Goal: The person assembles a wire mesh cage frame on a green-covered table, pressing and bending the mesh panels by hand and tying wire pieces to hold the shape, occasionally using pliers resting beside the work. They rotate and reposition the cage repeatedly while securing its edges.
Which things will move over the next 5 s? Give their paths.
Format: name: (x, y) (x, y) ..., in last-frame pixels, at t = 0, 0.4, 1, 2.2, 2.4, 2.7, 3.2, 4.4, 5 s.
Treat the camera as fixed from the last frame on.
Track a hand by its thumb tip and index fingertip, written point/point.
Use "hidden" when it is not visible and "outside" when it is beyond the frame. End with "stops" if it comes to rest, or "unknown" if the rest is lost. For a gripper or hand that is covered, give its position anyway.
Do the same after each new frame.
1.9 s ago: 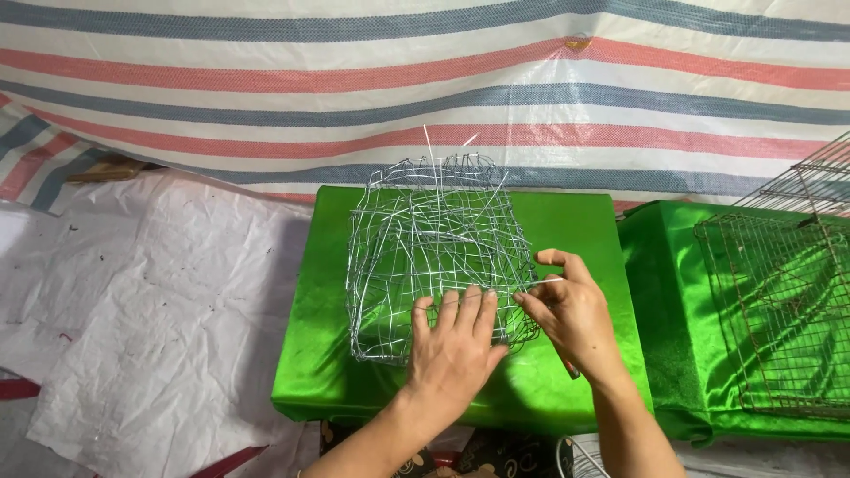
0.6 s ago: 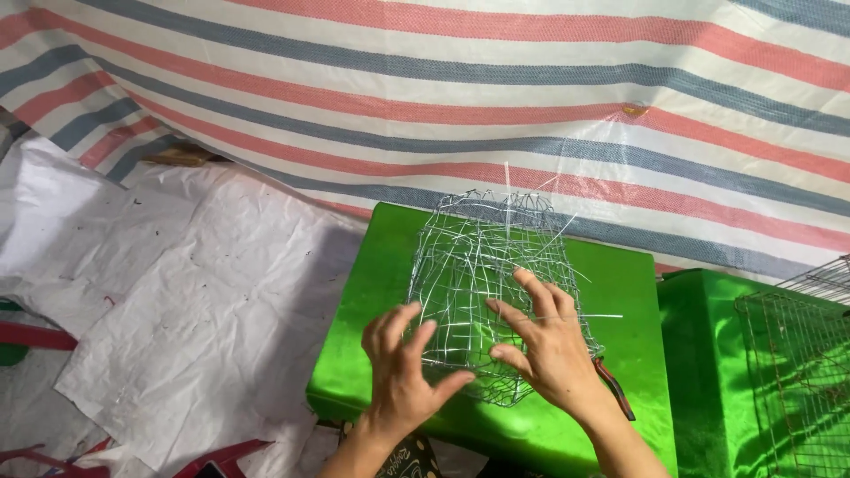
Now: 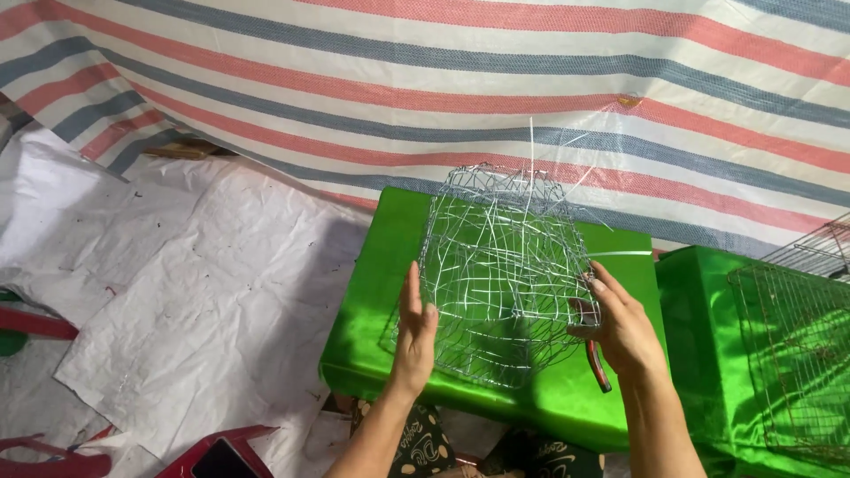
silver wire mesh cage: (498, 272) (527, 244) (521, 258) (515, 241) (516, 243) (523, 237) (529, 233) (553, 234) (544, 237)
left hand: (429, 304)/(413, 262) (422, 333)/(419, 263) (429, 339)/(412, 280) (448, 339)/(420, 308) (446, 341)/(422, 312) (447, 331)/(426, 304) (454, 337)/(434, 305) (512, 311)/(464, 263) (468, 302)/(448, 275)
right hand: (595, 282)/(588, 263) (650, 299)/(638, 277) (609, 321)/(611, 304) (572, 354)/(604, 330) (579, 328)/(631, 304) (583, 293)/(608, 263) (575, 296)/(614, 269) (606, 286)/(641, 264) (592, 293)/(631, 268)

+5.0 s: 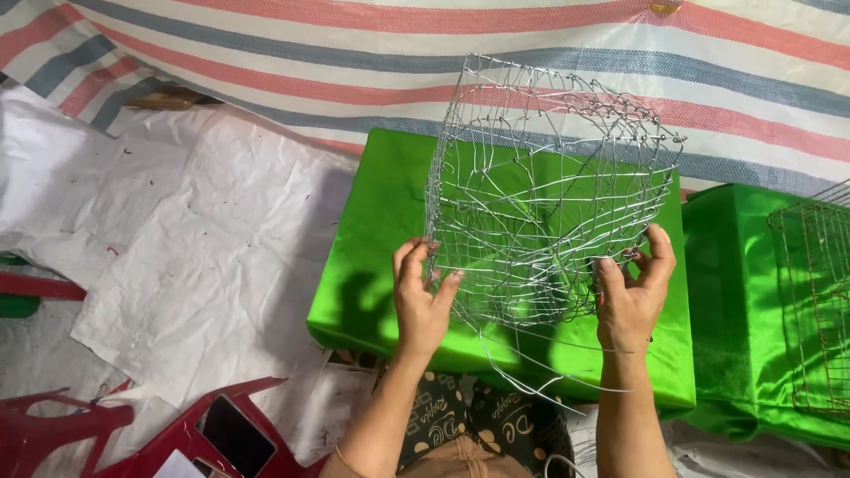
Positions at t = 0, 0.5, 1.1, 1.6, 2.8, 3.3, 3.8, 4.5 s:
silver wire mesh cage: (545, 193) (546, 188) (534, 181) (534, 170) (526, 158) (527, 158) (532, 159) (534, 160)
left hand: (458, 271)/(435, 242) (448, 300)/(433, 244) (439, 296)/(432, 270) (449, 279)/(449, 268) (474, 266)/(456, 256) (491, 270)/(460, 267) (483, 267)/(458, 245) (486, 269)/(469, 238)
right hand: (602, 256)/(650, 225) (615, 245)/(658, 217) (611, 219)/(665, 190) (616, 188)/(654, 159) (507, 299)/(504, 288) (498, 293)/(490, 291) (510, 291)/(505, 282) (507, 283)/(509, 280)

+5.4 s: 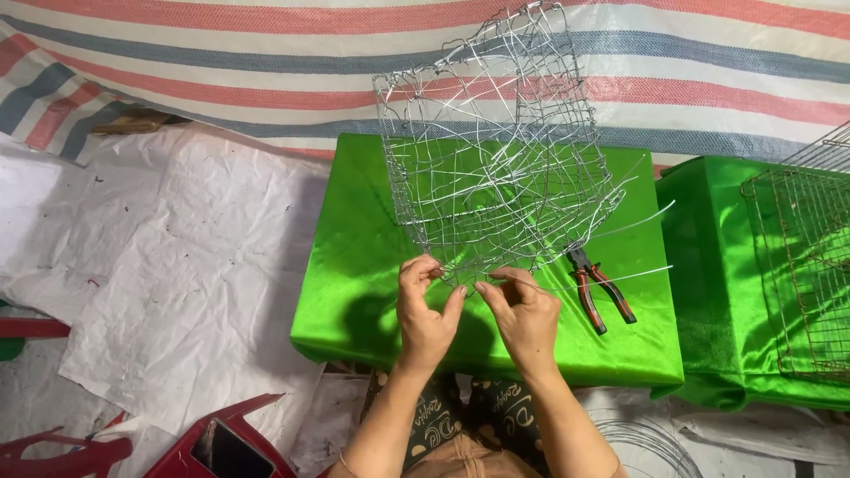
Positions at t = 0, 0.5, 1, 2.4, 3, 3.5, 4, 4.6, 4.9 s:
silver wire mesh cage: (494, 153) (500, 154) (500, 154) (499, 159) (497, 182) (505, 186) (507, 200) stops
left hand: (461, 284)/(434, 261) (469, 268)/(446, 244) (475, 250)/(482, 234) (479, 272)/(490, 257) (455, 293)/(459, 294) (423, 324)/(443, 315) (429, 332)/(437, 324) (448, 335)/(447, 324) (479, 325)/(473, 312)
right hand: (476, 287)/(491, 278) (475, 294)/(481, 282) (488, 291)/(486, 297) (501, 290)/(495, 286) (563, 314)/(566, 301) (680, 435)/(692, 405) (577, 460)/(571, 454) (531, 327)/(529, 310) (515, 319)/(512, 304)

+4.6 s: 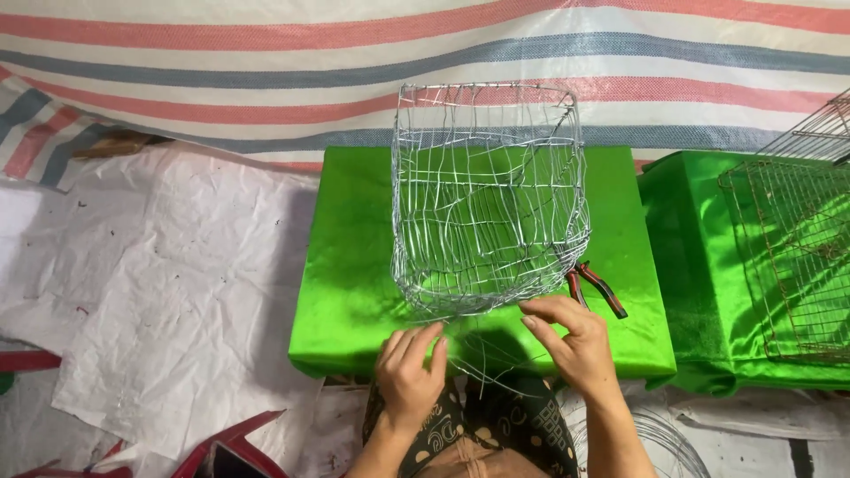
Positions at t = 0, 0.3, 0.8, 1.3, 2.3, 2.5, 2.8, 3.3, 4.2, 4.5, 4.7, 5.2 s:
silver wire mesh cage: (489, 199) (492, 192) (491, 179) (485, 175) (498, 174) (495, 175) (491, 176) (485, 175) (485, 176) (485, 180) (494, 186) (524, 179)
left hand: (442, 335)/(440, 324) (472, 324)/(465, 312) (475, 300)/(475, 303) (467, 291)/(456, 276) (496, 257)/(489, 226) (498, 258)/(488, 226) (498, 262)/(487, 224) (500, 261)/(482, 224) (493, 265)/(480, 233) (477, 267)/(468, 237) (438, 252)/(394, 203) (431, 173)/(385, 99)
right hand: (525, 322)/(521, 305) (508, 314)/(504, 300) (505, 295)/(560, 273) (494, 284)/(554, 243) (498, 290)/(556, 237) (503, 282)/(553, 235) (502, 258)/(542, 221) (514, 254)/(536, 230) (553, 233)/(563, 199) (550, 237)/(570, 203) (588, 237)/(592, 193) (638, 173)/(661, 92)

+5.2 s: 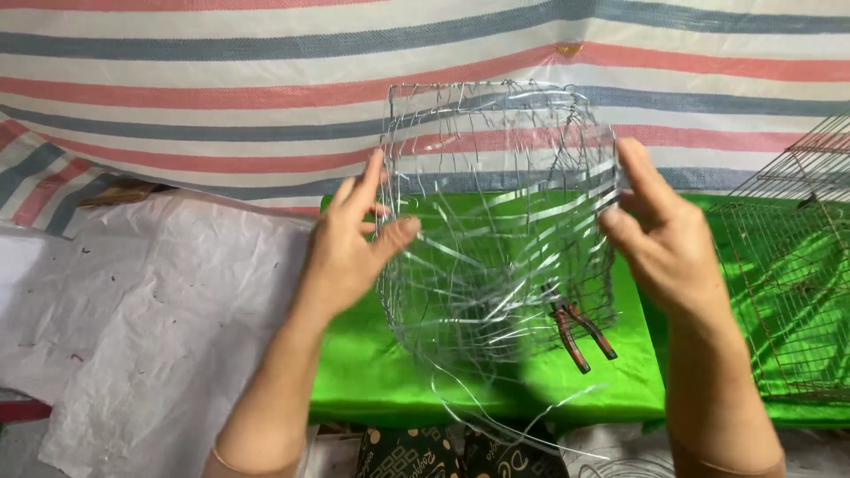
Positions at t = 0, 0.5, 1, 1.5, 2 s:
silver wire mesh cage: (499, 223) (469, 251) (450, 221) (458, 216) (467, 215)
left hand: (414, 220)/(378, 153) (391, 173)/(383, 176) (422, 328)/(375, 253) (447, 310)/(447, 288) (441, 307)/(452, 303)
right hand: (602, 217)/(618, 148) (533, 200)/(537, 178) (531, 283)/(539, 253) (481, 310)/(480, 291) (490, 309)/(506, 283)

